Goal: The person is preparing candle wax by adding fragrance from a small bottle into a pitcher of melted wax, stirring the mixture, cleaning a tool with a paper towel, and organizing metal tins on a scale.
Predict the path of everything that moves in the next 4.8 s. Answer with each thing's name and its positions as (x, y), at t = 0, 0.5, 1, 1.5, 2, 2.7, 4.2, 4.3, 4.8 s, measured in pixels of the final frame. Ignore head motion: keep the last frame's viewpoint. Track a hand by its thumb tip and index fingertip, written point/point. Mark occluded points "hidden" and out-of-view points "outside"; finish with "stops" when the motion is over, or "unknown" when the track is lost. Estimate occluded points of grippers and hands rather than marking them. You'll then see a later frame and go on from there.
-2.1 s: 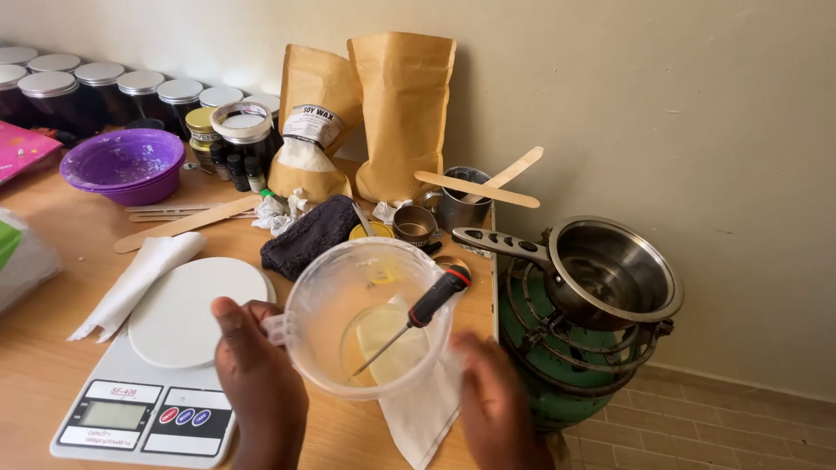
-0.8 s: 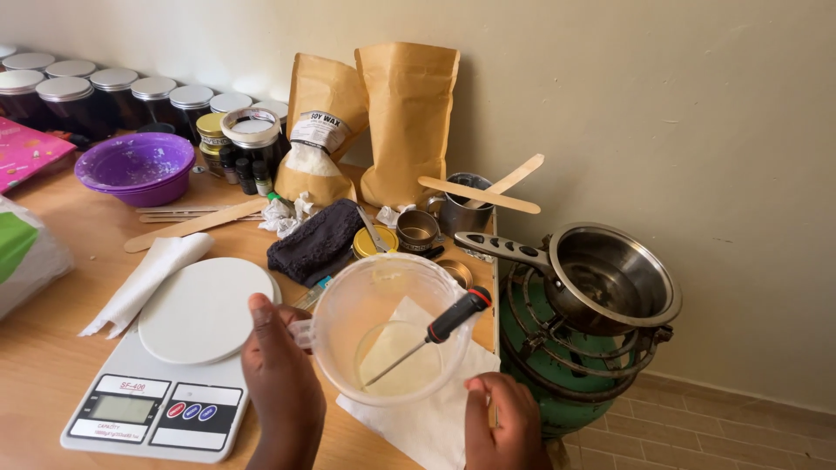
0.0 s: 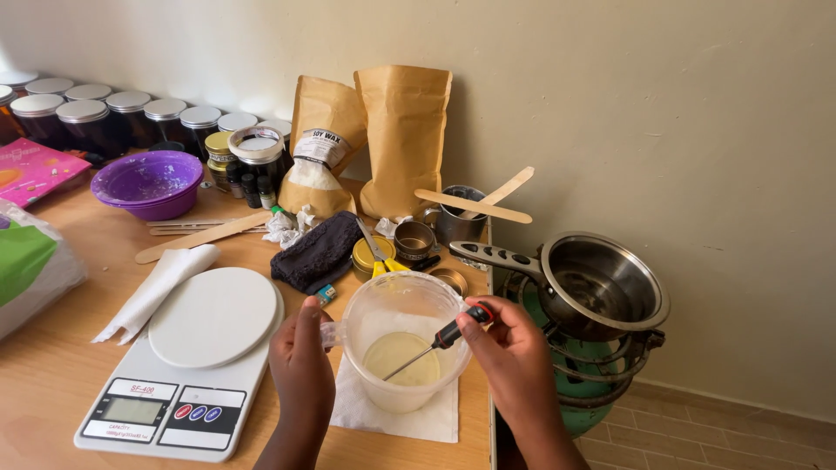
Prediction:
black and red probe thermometer: (440, 341) (519, 335) (552, 315) (465, 303) hidden hidden hidden hidden hidden
small fragrance bottle with purple and white label: (236, 181) (236, 181) (236, 181) (236, 181) (236, 181) (236, 181) (223, 177) (229, 180) (260, 182)
left hand: (311, 301)/(325, 342) (309, 298)/(308, 348) (285, 297)/(322, 318) (281, 285)/(317, 309) (283, 284)/(315, 314) (207, 286)/(252, 293) (217, 189)/(218, 170) (219, 187)/(221, 166) (233, 193)/(219, 172)
right hand: (464, 320)/(467, 301) (551, 340)/(564, 320) (617, 322)/(611, 315) (475, 300)/(480, 293) (457, 316)/(455, 302) (464, 298)/(456, 300) (463, 324)/(457, 332) (465, 326)/(456, 337) (487, 324)/(460, 351)

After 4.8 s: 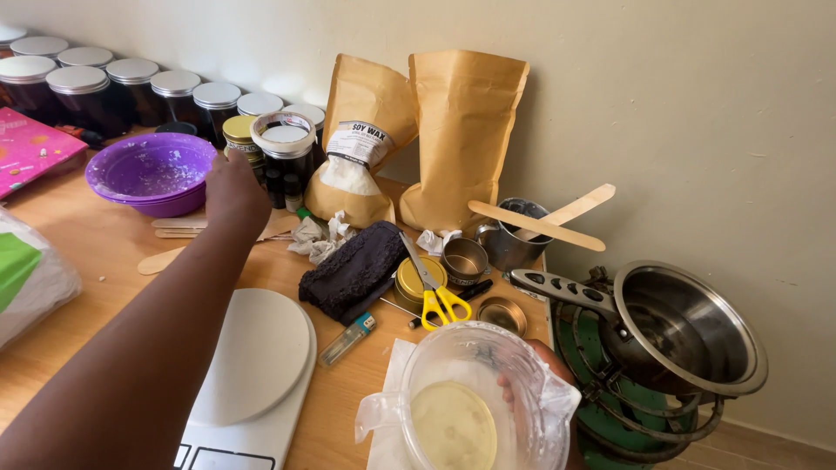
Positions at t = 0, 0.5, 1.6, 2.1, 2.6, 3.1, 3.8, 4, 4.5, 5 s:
small fragrance bottle with purple and white label: (302, 193) (406, 225) outside outside outside (585, 462) (593, 395) (603, 391) (585, 393) (580, 402)
small black bottle cap: hidden (377, 217) outside outside outside outside (508, 418) (481, 395) (470, 382) (466, 381)
left hand: (258, 192)/(242, 166) (393, 210)/(372, 188) outside (494, 406)/outside (519, 419)/(486, 456) (525, 441)/(518, 425) (463, 361)/(463, 375) (438, 349)/(439, 348) (441, 345)/(435, 340) (439, 344)/(433, 338)
right hand: (529, 349)/(501, 381) (537, 369)/(541, 353) (562, 402)/(535, 463) (554, 456)/(532, 425) (561, 423)/(521, 422) (544, 448)/(545, 399) (619, 403)/(599, 357) (624, 406)/(616, 345) (603, 402)/(603, 347) (598, 411)/(603, 354)

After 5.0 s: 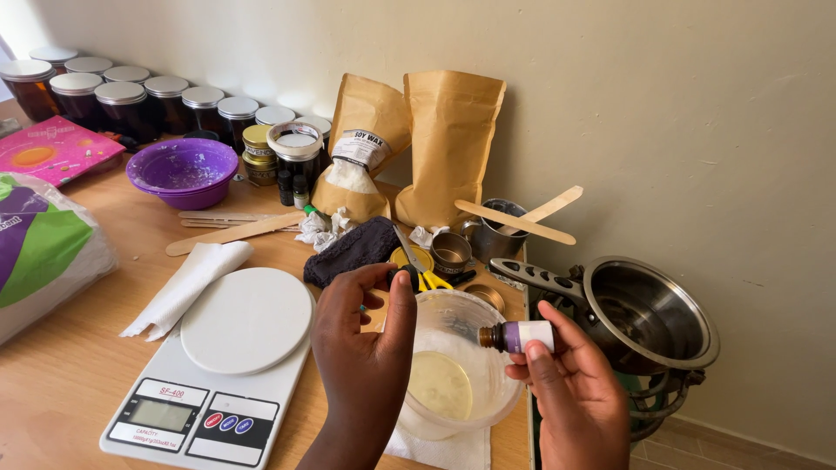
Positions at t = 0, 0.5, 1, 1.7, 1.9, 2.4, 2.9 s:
small fragrance bottle with purple and white label: (519, 337) (518, 337) (509, 340) (525, 335) (530, 333) (510, 344) (509, 363)
small black bottle cap: (409, 278) (411, 280) (412, 280) (412, 282) (419, 286) (480, 323) (470, 326)
left hand: (403, 279)/(400, 279) (403, 282)/(401, 278) (403, 282)/(401, 278) (404, 284)/(404, 279) (414, 288)/(415, 278) (485, 331)/(491, 297) (490, 357)/(481, 310)
right hand: (536, 348)/(546, 309) (534, 350)/(548, 310) (519, 354)/(538, 309) (543, 345)/(553, 307) (555, 346)/(542, 313) (532, 357)/(515, 329) (555, 369)/(496, 353)

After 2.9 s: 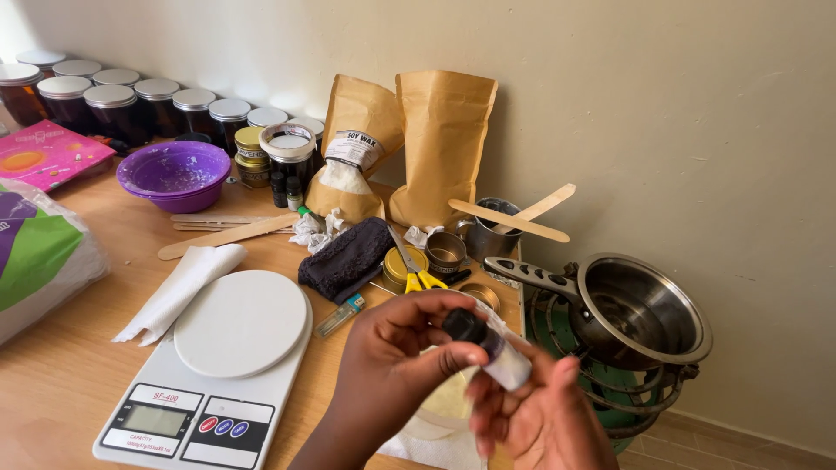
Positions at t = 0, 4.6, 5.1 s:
small fragrance bottle with purple and white label: (502, 362) (285, 254) (285, 254)
small black bottle cap: (462, 326) (283, 240) (283, 240)
left hand: (482, 357)/(473, 310) (389, 300)/(401, 307) (350, 303)/(380, 324)

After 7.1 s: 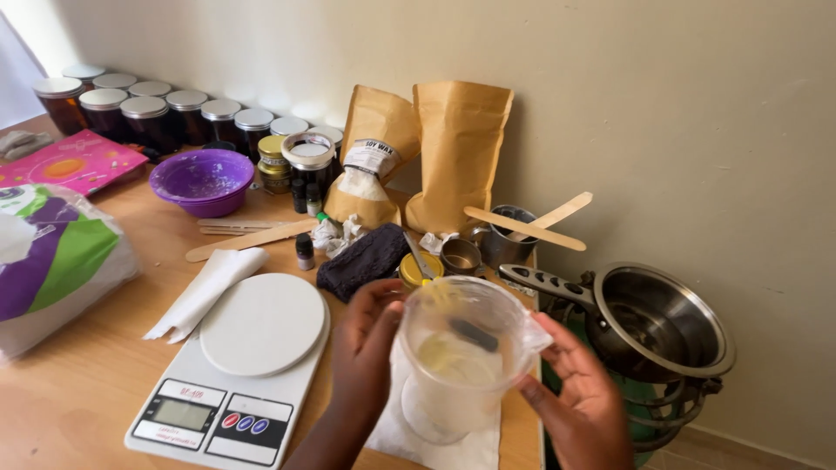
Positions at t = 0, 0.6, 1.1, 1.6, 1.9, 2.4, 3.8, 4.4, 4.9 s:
clear plastic pitcher: (465, 339) (460, 359) (432, 362) (389, 327) (389, 325) (384, 328) (395, 345) (427, 368) (411, 377)
square white paper towel: (438, 423) (438, 423) (438, 423) (418, 414) (420, 443) stops
left hand: (399, 307)/(403, 286) (395, 314)/(399, 290) (356, 301)/(367, 292) (291, 274)/(304, 276) (292, 274)/(304, 276) (300, 274)/(310, 276) (310, 275)/(321, 277) (342, 282)/(355, 286) (343, 282)/(349, 289)
right hand: (514, 382)/(537, 317) (518, 398)/(539, 335) (492, 408)/(513, 339) (412, 456)/(411, 416) (401, 460)/(399, 431) (540, 364)/(498, 370) (489, 369)/(472, 351) (517, 394)/(513, 352) (502, 410)/(494, 370)

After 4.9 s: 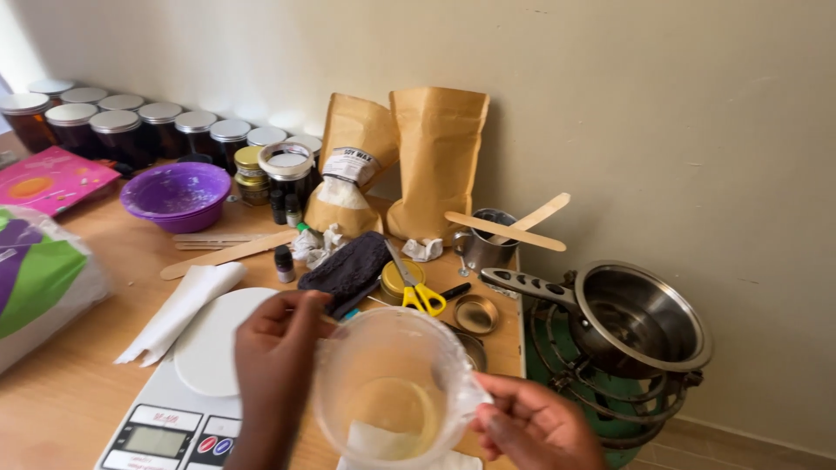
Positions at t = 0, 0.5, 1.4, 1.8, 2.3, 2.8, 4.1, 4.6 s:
clear plastic pitcher: (392, 389) (370, 379) (402, 394) (405, 399) (452, 286) (421, 283) (405, 272) (408, 277)
small open metal tin: (466, 355) (466, 355) (466, 355) (466, 355) (466, 355) (466, 355) (438, 381) (446, 380)
left hand: (320, 295)/(326, 302) (290, 292)/(300, 295) (323, 300)/(333, 306) (313, 314)/(321, 302) (411, 326)/(394, 299) (377, 313)/(363, 288) (364, 305)/(352, 285) (365, 307)/(354, 288)
right hand: (485, 418)/(477, 377) (469, 409)/(464, 364) (471, 379)/(459, 353) (458, 364)/(441, 362) (508, 310)/(504, 290) (466, 318)/(470, 283) (420, 404)/(448, 350) (423, 400)/(453, 347)

